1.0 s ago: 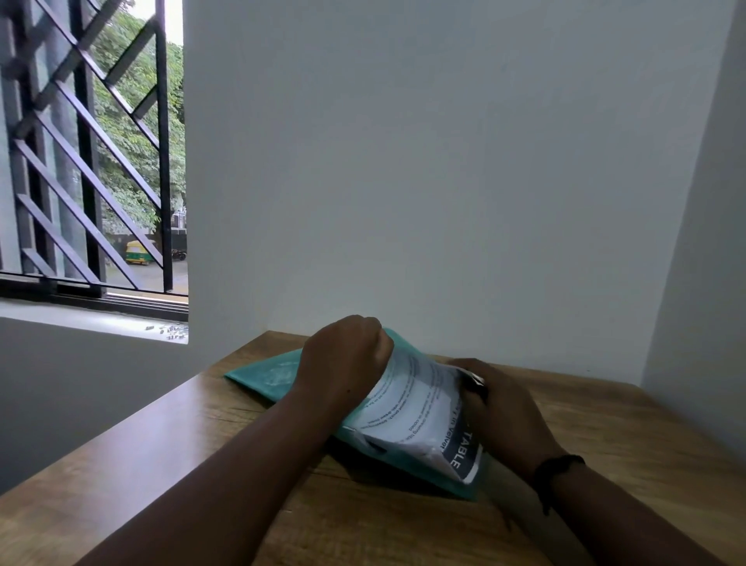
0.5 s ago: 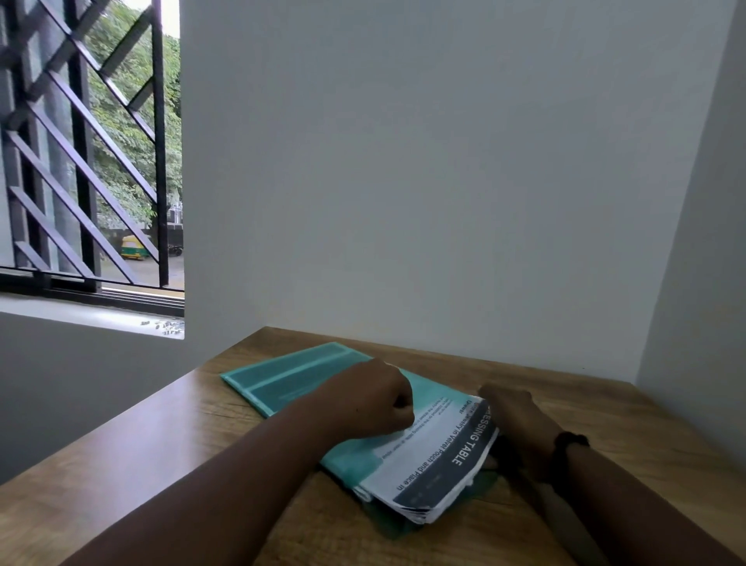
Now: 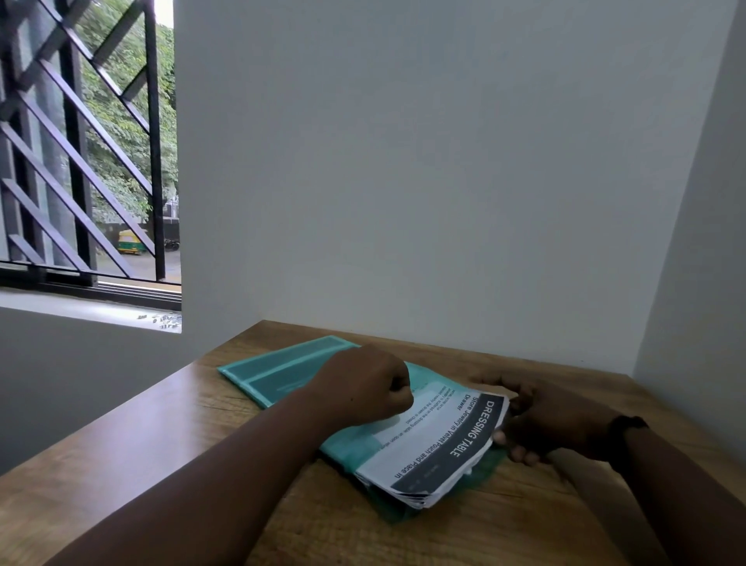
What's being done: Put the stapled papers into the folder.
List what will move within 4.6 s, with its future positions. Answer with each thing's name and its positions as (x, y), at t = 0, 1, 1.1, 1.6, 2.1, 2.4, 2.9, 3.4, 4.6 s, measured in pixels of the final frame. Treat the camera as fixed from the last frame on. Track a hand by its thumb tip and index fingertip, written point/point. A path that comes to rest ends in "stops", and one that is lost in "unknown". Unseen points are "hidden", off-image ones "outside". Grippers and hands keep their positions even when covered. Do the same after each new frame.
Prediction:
teal plastic folder: (344, 408) (354, 412) (356, 413) (352, 406) (346, 398) (348, 392) (402, 411) (398, 410) (392, 413)
stapled printed papers: (379, 426) (364, 418) (361, 415) (360, 406) (351, 398) (351, 392) (402, 411) (398, 410) (392, 413)
left hand: (406, 388)/(402, 391) (421, 392)/(419, 399) (428, 397)/(423, 402) (425, 382)/(422, 386) (432, 404)/(418, 412) (422, 464)/(410, 396) (419, 432)/(439, 431) (390, 448)/(375, 432) (378, 453)/(356, 428)
right hand: (500, 448)/(472, 389) (465, 432)/(459, 414) (460, 426)/(462, 385) (461, 439)/(473, 414) (451, 435)/(464, 389) (496, 483)/(467, 452) (447, 453)/(443, 434) (413, 451)/(408, 436) (397, 446)/(421, 426)

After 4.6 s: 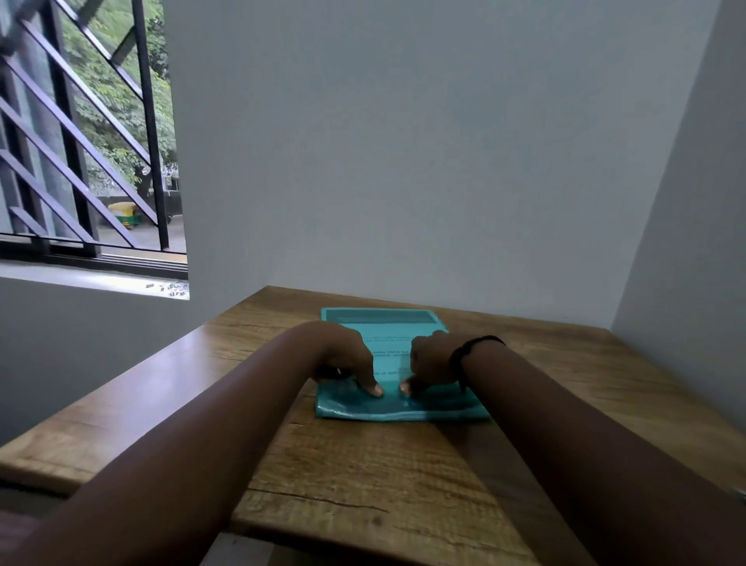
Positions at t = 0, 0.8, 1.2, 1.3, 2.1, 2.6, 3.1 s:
teal plastic folder: (392, 359) (366, 417) (369, 403) (384, 404) (395, 366) (394, 370) (394, 358)
stapled printed papers: (392, 359) (366, 417) (369, 403) (384, 404) (395, 366) (394, 370) (394, 358)
left hand: (380, 393)/(359, 374) (389, 421)/(372, 403) (316, 392)/(314, 344) (325, 400)/(326, 343) (404, 386)/(369, 348) (360, 378)/(335, 334) (363, 368)/(331, 333)
right hand: (397, 386)/(417, 371) (394, 428)/(432, 429) (457, 425)/(453, 374) (466, 405)/(457, 359) (423, 375)/(461, 350) (446, 387)/(473, 375) (444, 373)/(483, 353)

